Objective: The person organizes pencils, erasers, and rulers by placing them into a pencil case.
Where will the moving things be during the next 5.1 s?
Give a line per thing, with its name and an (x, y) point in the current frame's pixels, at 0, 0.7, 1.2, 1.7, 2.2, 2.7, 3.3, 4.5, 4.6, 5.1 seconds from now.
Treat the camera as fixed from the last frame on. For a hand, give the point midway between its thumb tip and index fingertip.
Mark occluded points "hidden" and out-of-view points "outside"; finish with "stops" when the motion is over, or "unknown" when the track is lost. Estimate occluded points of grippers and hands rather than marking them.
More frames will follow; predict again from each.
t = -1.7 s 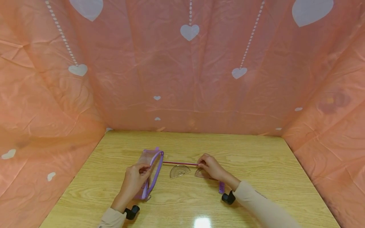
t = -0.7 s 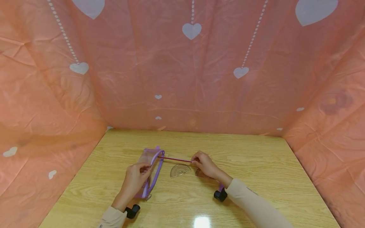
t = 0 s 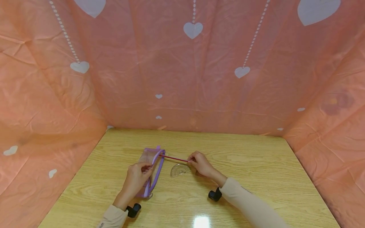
red pencil: (173, 158) (170, 158) (168, 158) (166, 159) (164, 160) (162, 162) (161, 163) (158, 166) (157, 166) (155, 167)
right hand: (185, 162) (180, 162) (175, 162) (174, 163) (171, 165) (169, 167) (168, 172) (162, 175) (161, 175) (157, 177)

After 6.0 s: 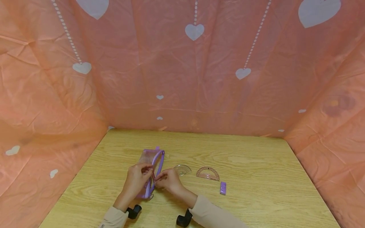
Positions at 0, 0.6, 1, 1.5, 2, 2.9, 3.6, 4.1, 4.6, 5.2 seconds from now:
right hand: (153, 183) (151, 184) (150, 184) (151, 183) (156, 179) (167, 174) (173, 172) (177, 170) stops

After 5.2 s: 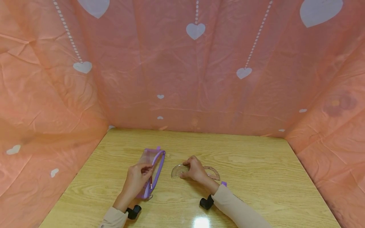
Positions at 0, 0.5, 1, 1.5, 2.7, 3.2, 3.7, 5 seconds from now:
clear protractor: (181, 170) (180, 171) (180, 170) (180, 171) (179, 171) (177, 169) (175, 169) (169, 167)
right hand: (179, 170) (180, 172) (180, 171) (182, 169) (182, 166) (181, 165) (180, 165) (172, 165)

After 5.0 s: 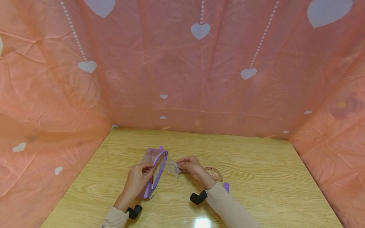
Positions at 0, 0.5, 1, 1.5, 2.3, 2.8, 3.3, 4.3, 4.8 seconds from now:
clear protractor: (172, 167) (170, 166) (168, 165) (167, 165) (165, 165) (164, 165) (162, 164) (160, 164) (159, 165)
right hand: (175, 165) (172, 164) (169, 163) (168, 162) (167, 162) (167, 161) (166, 160) (163, 160) (162, 160)

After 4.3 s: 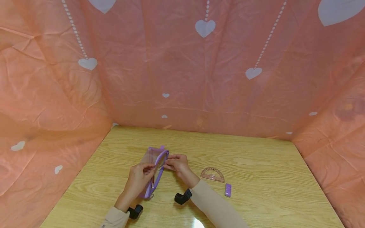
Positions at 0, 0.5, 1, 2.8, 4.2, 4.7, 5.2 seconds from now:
right hand: (164, 160) (163, 160) (165, 158) (189, 157) (210, 166) (219, 171) (224, 180)

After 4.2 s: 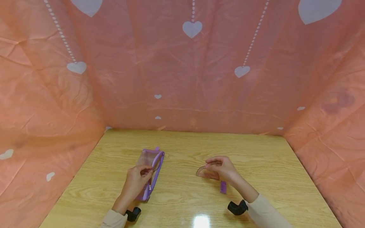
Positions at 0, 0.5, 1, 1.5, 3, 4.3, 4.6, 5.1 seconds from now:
purple eraser: (223, 187) (223, 187) (223, 187) (223, 187) (223, 187) (218, 190) (216, 188) (210, 186)
right hand: (204, 165) (213, 169) (218, 177) (221, 182) (221, 189) (217, 190) (214, 189) (208, 187)

